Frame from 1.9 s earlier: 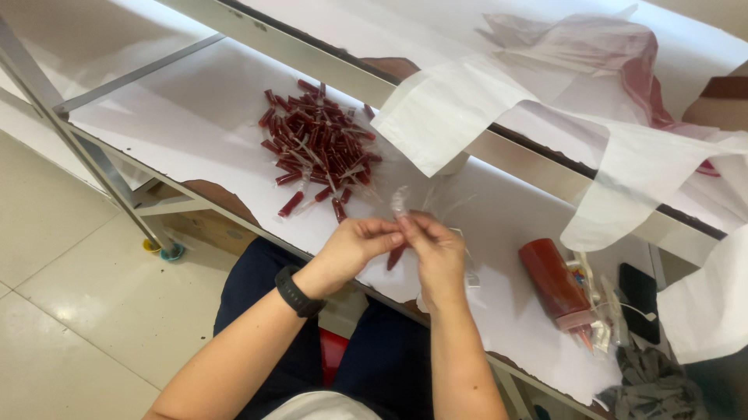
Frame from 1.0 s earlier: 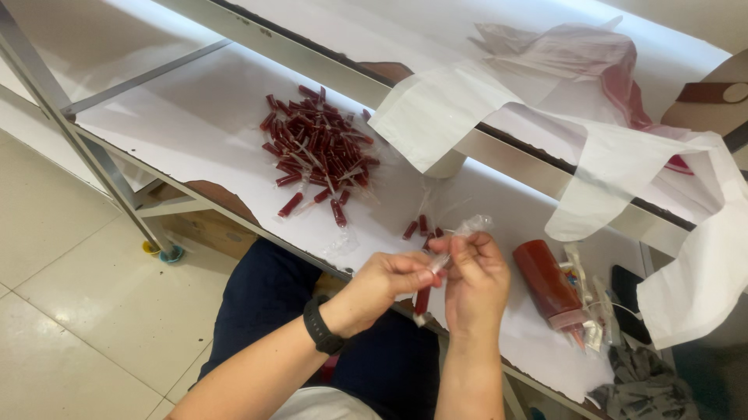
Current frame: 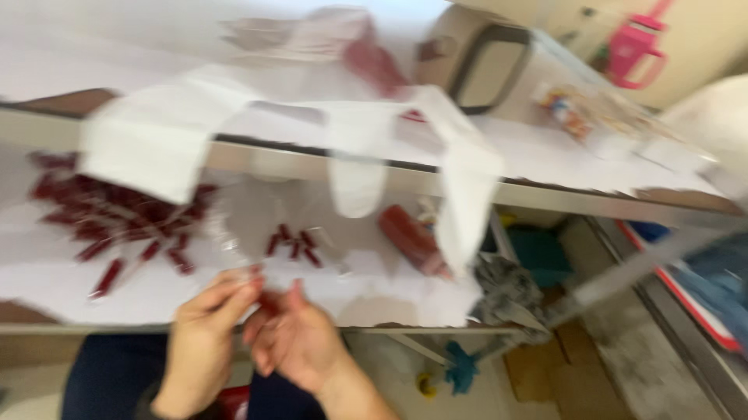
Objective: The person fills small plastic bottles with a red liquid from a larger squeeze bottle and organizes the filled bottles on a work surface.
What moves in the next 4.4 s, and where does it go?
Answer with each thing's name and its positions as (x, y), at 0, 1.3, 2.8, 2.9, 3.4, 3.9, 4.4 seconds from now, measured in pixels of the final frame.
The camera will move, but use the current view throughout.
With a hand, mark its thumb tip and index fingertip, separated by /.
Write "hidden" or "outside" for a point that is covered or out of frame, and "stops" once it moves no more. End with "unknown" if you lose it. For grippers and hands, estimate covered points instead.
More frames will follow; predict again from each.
small clear plastic tube of red liquid: (268, 303) hidden (273, 313) (266, 315) (268, 322) (276, 318) (257, 313)
left hand: (250, 292)/(261, 288) (251, 330)/(254, 326) (257, 300)/(276, 298) (256, 298)/(279, 298) (266, 308)/(278, 314) (270, 302)/(270, 302) (277, 317)/(262, 326)
right hand: (299, 302)/(268, 305) (264, 354)/(242, 331) (246, 316)/(256, 301) (258, 308)/(261, 299) (285, 314)/(286, 309) (286, 324)/(283, 325) (334, 323)/(316, 342)

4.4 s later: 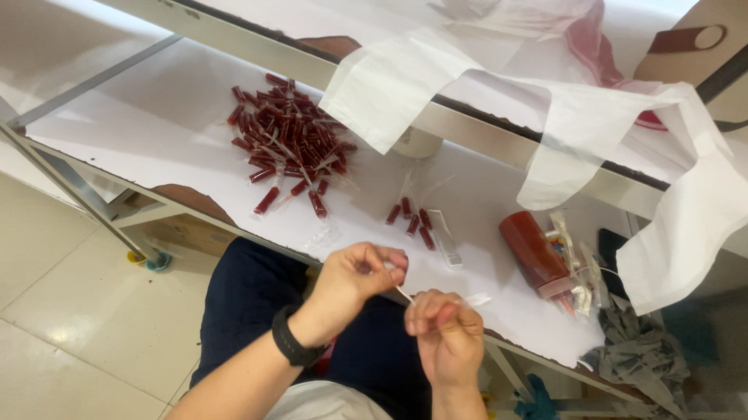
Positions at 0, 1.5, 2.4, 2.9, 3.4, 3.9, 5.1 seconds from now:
small clear plastic tube of red liquid: (387, 273) (394, 277) (406, 288) (401, 270) (403, 269) (401, 280) (413, 298)
left hand: (401, 283)/(387, 287) (403, 240)/(409, 235) (403, 252)/(406, 244) (398, 256)/(406, 236) (400, 251)/(395, 235) (403, 255)/(397, 242) (425, 293)/(425, 294)
right hand: (459, 308)/(434, 319) (405, 259)/(419, 246) (410, 264)/(409, 261) (403, 265)/(407, 255) (412, 263)/(409, 263) (410, 269)/(409, 268) (473, 259)/(468, 262)

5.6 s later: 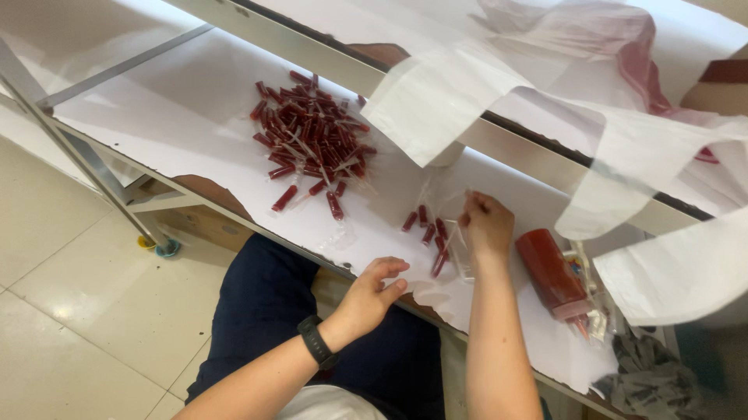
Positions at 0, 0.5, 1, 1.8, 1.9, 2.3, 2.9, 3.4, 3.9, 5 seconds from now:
small clear plastic tube of red liquid: (439, 262) (437, 243) stops
small clear plastic tube of red liquid: (334, 205) (334, 205) (346, 256) (420, 306) (427, 308) (452, 318) (412, 284) (406, 299) (399, 301) (378, 297)
left hand: (404, 285)/(408, 269) (329, 270)/(334, 264) (321, 219)/(331, 211) (425, 259)/(450, 271) (431, 260)/(457, 274) (447, 284)/(459, 298) (410, 268)/(418, 276) (407, 271)/(411, 274) (401, 285)/(404, 284) (382, 299)/(382, 295)
right hand: (467, 200)/(466, 197) (363, 217)/(362, 213) (365, 211)/(363, 207) (458, 233)/(444, 239) (468, 233)/(453, 237) (484, 239)/(474, 244) (419, 288)/(398, 285) (423, 290)/(401, 293) (416, 296)/(394, 293) (371, 338)/(366, 341)

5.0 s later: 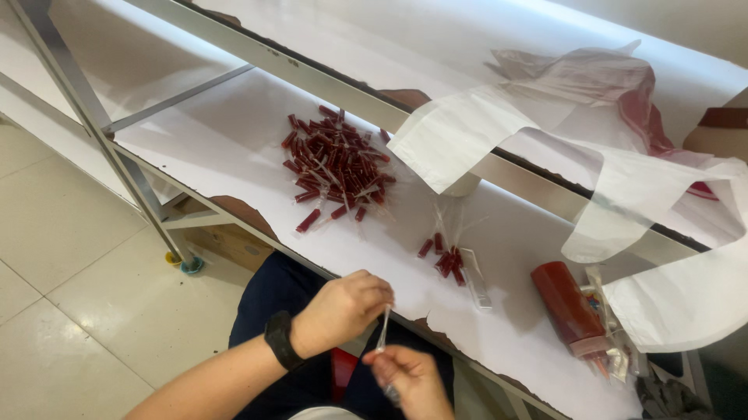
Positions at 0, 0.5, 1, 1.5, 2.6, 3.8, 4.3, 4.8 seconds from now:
small clear plastic tube of red liquid: (385, 315) (373, 344) (385, 340) (399, 326) (415, 334) (420, 319) (412, 303) (433, 294)
left hand: (388, 317)/(389, 313) (391, 336)/(394, 340) (395, 321)/(403, 326) (398, 307)/(413, 313) (412, 321)/(417, 320) (417, 323)/(419, 312) (429, 282)/(436, 278) (424, 288)/(429, 272)
right hand: (377, 356)/(372, 360) (447, 339)/(447, 336) (446, 333)/(460, 323) (402, 321)/(407, 316) (420, 350)/(416, 347) (487, 325)/(475, 319) (454, 287)/(448, 278) (435, 292)/(432, 292)

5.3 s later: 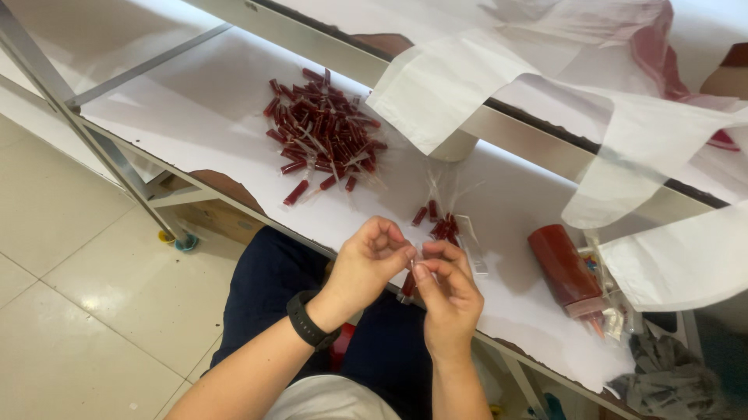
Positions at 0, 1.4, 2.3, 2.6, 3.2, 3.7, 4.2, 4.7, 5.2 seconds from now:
small clear plastic tube of red liquid: (409, 283) (441, 264) hidden hidden (440, 249) stops
small clear plastic tube of red liquid: (296, 192) (296, 192) (377, 250) (414, 290) (443, 335) (459, 339) (422, 263) (425, 266) (417, 281)
left hand: (413, 252)/(409, 243) (397, 244)/(399, 224) (387, 224)/(398, 224) (407, 241)/(431, 253) (460, 298)/(470, 310) (466, 306)/(476, 322) (418, 243)/(426, 243) (418, 244)/(424, 245) (420, 260)/(423, 258)
right hand: (420, 267)/(419, 263) (502, 199)/(509, 190) (408, 200)/(402, 199) (455, 217)/(440, 222) (511, 235)/(495, 246) (536, 236)/(515, 241) (423, 270)/(422, 248) (430, 275)/(431, 254) (442, 272)/(414, 272)

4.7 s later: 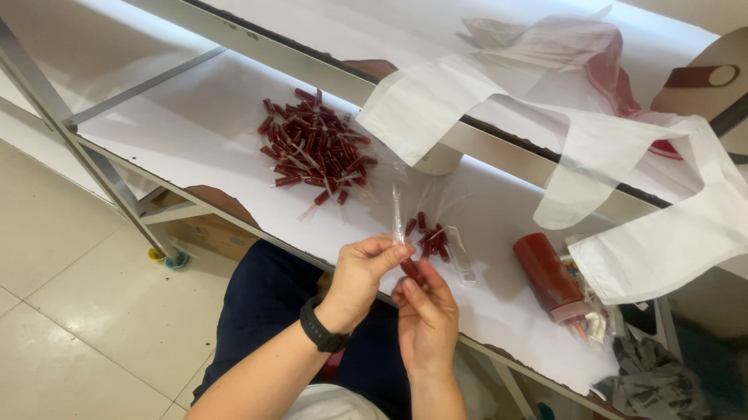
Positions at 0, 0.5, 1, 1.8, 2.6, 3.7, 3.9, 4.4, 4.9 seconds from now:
small clear plastic tube of red liquid: (411, 271) (404, 285) (390, 284) (362, 358) (384, 288) (390, 299) (380, 315) (401, 331) (443, 303)
left hand: (403, 249)/(409, 250) (406, 264)/(409, 263) (388, 265)/(394, 265) (387, 347)/(389, 348) (386, 269)/(402, 274) (393, 278)/(394, 279) (381, 282)/(383, 298) (412, 332)/(393, 330) (388, 313)/(395, 297)
right hand: (417, 280)/(418, 260) (428, 276)/(400, 276) (393, 301)/(403, 276) (421, 316)/(428, 319) (383, 280)/(394, 269) (390, 307)/(389, 311) (446, 312)/(426, 323) (478, 314)/(459, 325) (469, 293)/(452, 297)

